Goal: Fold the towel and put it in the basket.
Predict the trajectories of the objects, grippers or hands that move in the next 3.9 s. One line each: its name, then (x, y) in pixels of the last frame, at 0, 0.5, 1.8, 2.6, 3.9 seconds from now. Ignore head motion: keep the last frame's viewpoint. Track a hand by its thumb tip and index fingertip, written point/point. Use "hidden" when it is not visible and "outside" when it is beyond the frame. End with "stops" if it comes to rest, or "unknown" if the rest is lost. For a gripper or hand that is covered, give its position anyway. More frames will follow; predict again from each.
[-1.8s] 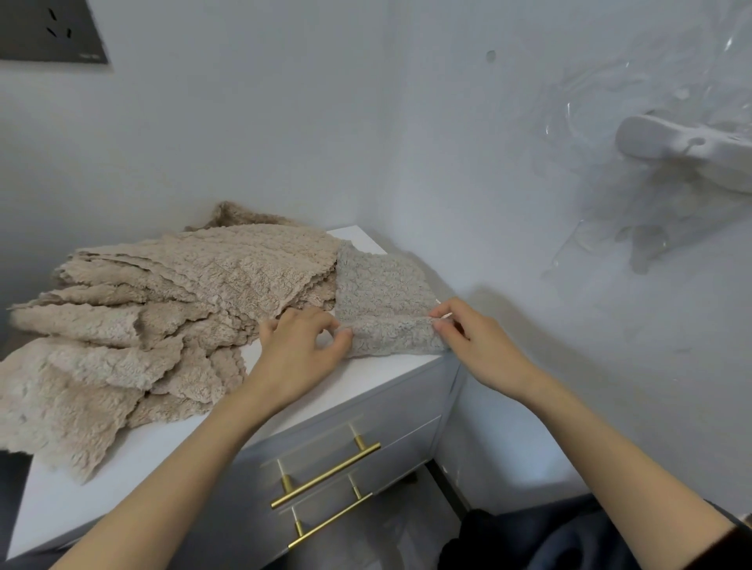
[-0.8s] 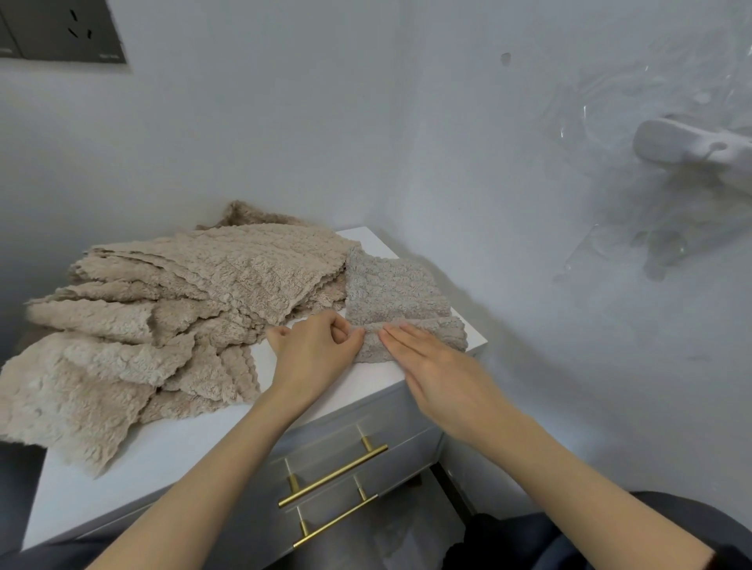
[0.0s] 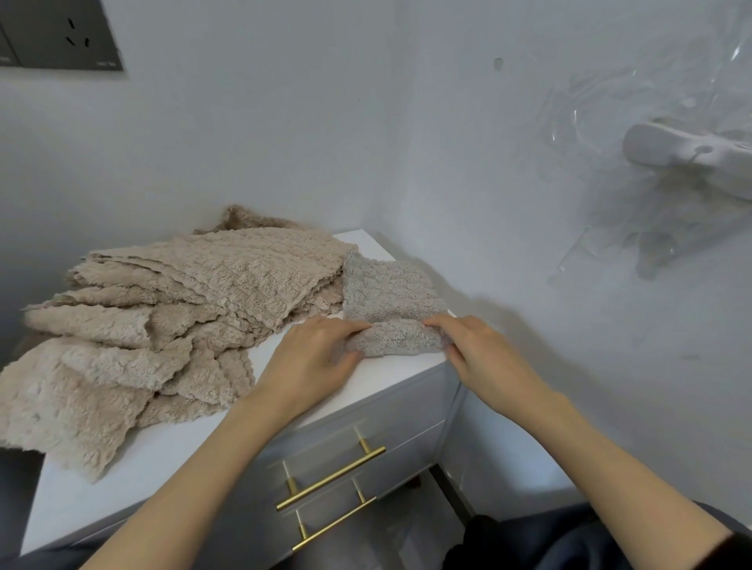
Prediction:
grey textured towel: (392, 310) (397, 322) (395, 317) (394, 332) (386, 338)
left hand: (365, 347)/(372, 316) (354, 322)/(342, 347) (357, 343)/(374, 321) (355, 324)/(327, 344) (361, 325)/(332, 353)
right hand: (446, 340)/(421, 317) (437, 323)/(450, 322) (436, 347)/(414, 310) (436, 318)/(435, 320) (422, 329)/(401, 316)

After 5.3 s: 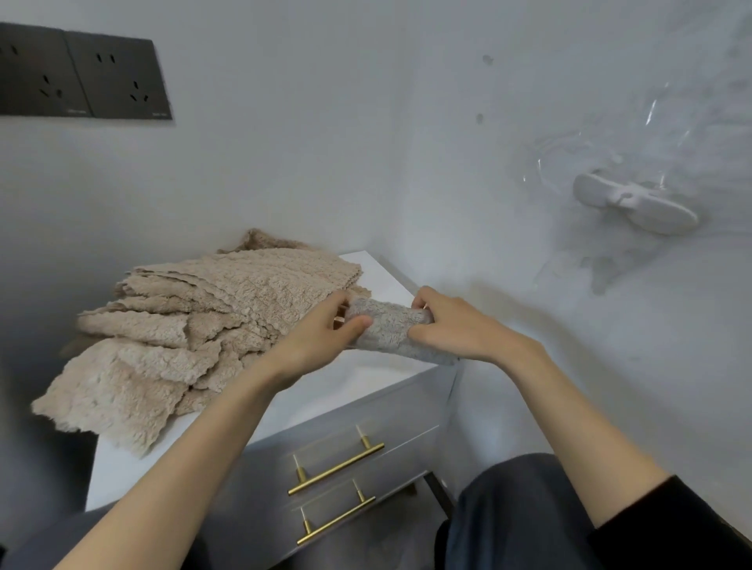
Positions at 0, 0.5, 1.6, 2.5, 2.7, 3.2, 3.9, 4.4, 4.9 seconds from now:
grey textured towel: (391, 328) (608, 439) outside outside outside outside hidden hidden hidden
left hand: (368, 316)/(359, 321) (527, 348)/(511, 345) outside outside outside (607, 516)/(619, 498) (242, 306)/(255, 279) (223, 309)/(231, 281) (216, 307)/(228, 287)
right hand: (409, 330)/(414, 318) (564, 403)/(562, 379) outside outside outside outside (395, 329)/(378, 303) (283, 316)/(271, 298) (267, 308)/(267, 301)

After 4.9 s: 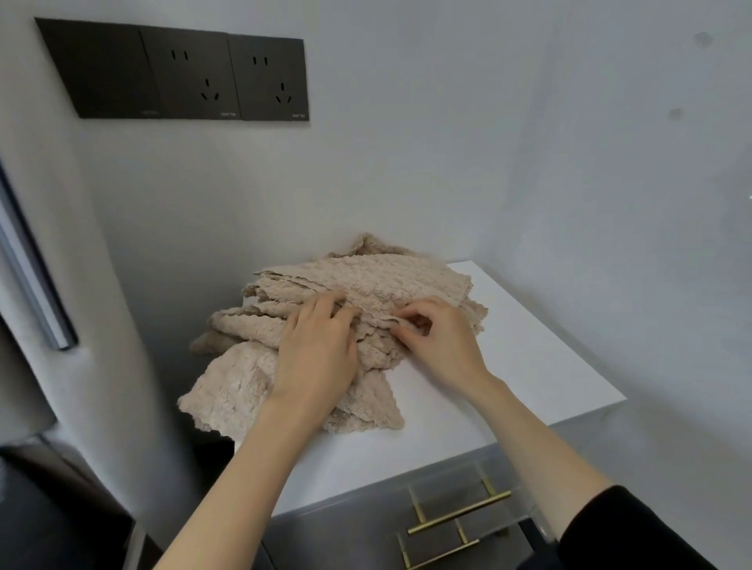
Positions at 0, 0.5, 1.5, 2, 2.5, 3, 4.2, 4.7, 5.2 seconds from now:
beige textured towel: (378, 286) (397, 266) (452, 359) (461, 361) (471, 347) (457, 327) (459, 368) stops
left hand: (347, 319)/(356, 298) (355, 332)/(355, 304) (418, 330)/(405, 333) (429, 324)/(426, 322) (425, 317)/(408, 320) (402, 274)/(402, 291) (428, 326)/(404, 333) (418, 333)/(402, 358) (417, 322)/(406, 337)
right hand: (391, 322)/(390, 314) (500, 261)/(489, 260) (565, 357)/(603, 394) (568, 365)/(578, 361) (613, 338)/(622, 325) (645, 304)/(655, 296) (583, 329)/(586, 314) (599, 350)/(612, 362) (613, 361)/(625, 371)

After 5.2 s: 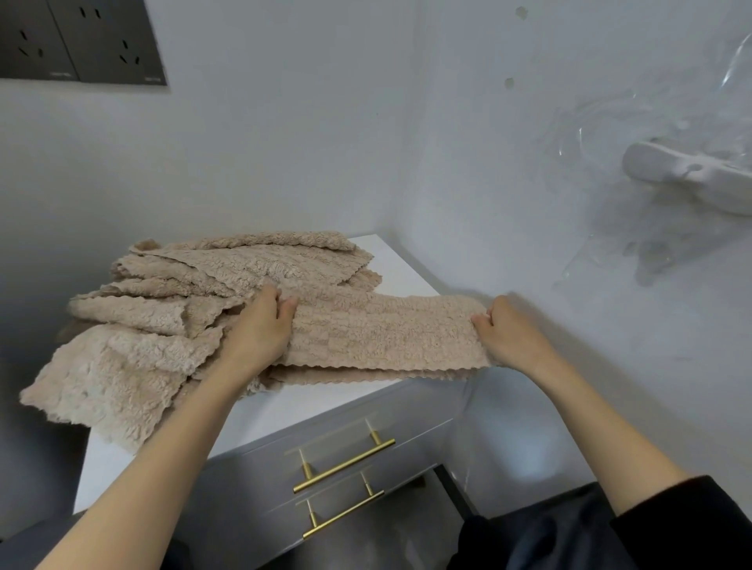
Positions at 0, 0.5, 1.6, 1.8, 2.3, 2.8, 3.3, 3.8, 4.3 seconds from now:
beige textured towel: (382, 336) (379, 339) (391, 288) (388, 305) (385, 309) (396, 312) (410, 327) (412, 338) (409, 337)
left hand: (296, 291)/(288, 307) (307, 298)/(288, 275) (369, 317)/(377, 328) (374, 335)/(385, 341) (364, 332)/(389, 338) (381, 337)/(386, 349) (370, 314)/(365, 319) (367, 252)/(365, 244) (353, 241)/(352, 258)
right hand: (479, 312)/(489, 320) (463, 326)/(483, 348) (435, 227)/(437, 212) (403, 243)/(398, 210) (442, 302)/(441, 321) (428, 307)/(442, 314) (448, 303)/(450, 292) (418, 273)/(420, 262) (416, 265)/(406, 252)

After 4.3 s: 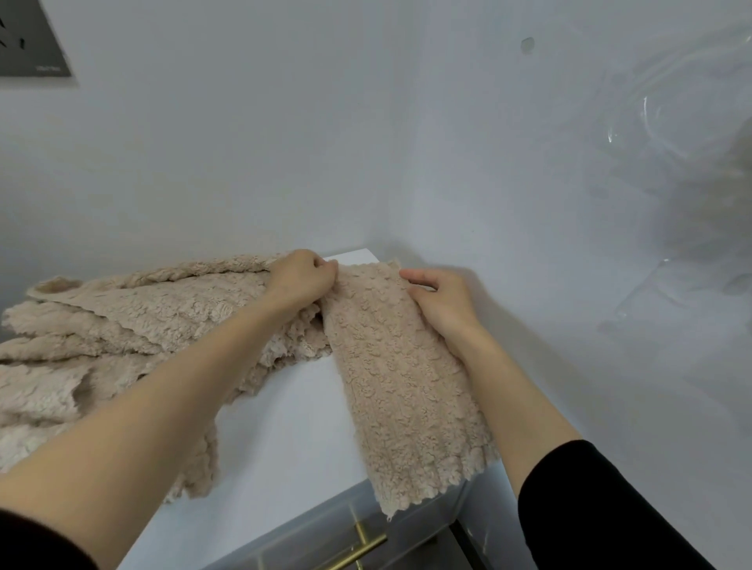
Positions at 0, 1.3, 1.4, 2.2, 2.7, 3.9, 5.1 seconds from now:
beige textured towel: (405, 382) (401, 388) (393, 389) (383, 367) (383, 369) (379, 363) (400, 364)
left hand: (331, 263)/(330, 285) (339, 362)/(351, 320) (342, 397)/(369, 346) (395, 471)/(382, 458) (369, 421)/(358, 454) (362, 424)/(358, 410) (356, 381)/(332, 405)
right hand: (412, 289)/(399, 273) (409, 362)/(387, 364) (421, 398)/(391, 394) (448, 464)/(439, 425) (448, 396)/(452, 399) (477, 425)/(426, 383) (394, 434)/(364, 379)

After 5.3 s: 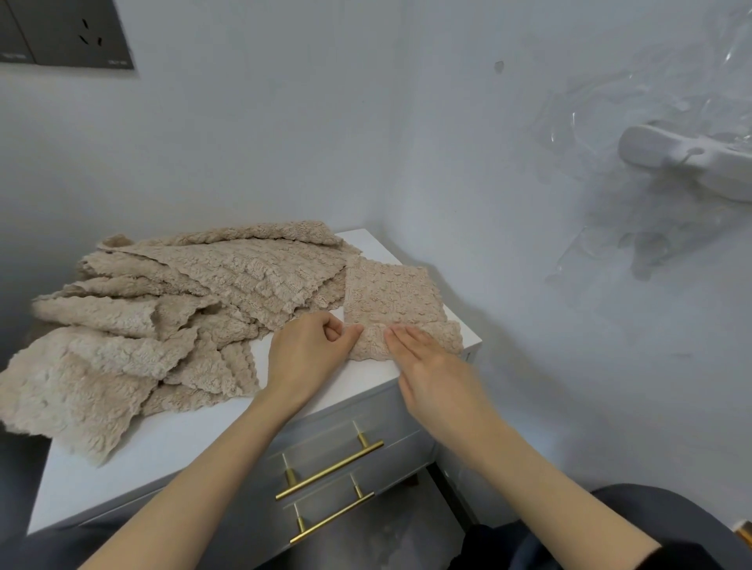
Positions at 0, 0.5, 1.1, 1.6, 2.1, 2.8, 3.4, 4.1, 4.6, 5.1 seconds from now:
beige textured towel: (396, 309) (394, 309) (397, 319) (397, 314) (392, 316) (394, 313) (391, 338) (393, 326) (456, 325) (635, 551)
left hand: (360, 320)/(343, 339) (352, 354)/(372, 324) (357, 323)/(348, 335) (356, 318)/(341, 326) (355, 313)/(336, 307) (362, 325)/(361, 310) (348, 311)/(328, 339) (354, 305)/(339, 323) (403, 272)/(383, 289) (582, 420)/(550, 425)
right hand: (400, 357)/(381, 314) (436, 345)/(418, 318) (442, 320)/(444, 331) (400, 352)/(376, 314) (445, 347)/(429, 302) (437, 328)/(426, 330) (432, 313)/(440, 334) (437, 309)/(441, 308) (509, 296)/(503, 290) (623, 501)/(607, 445)

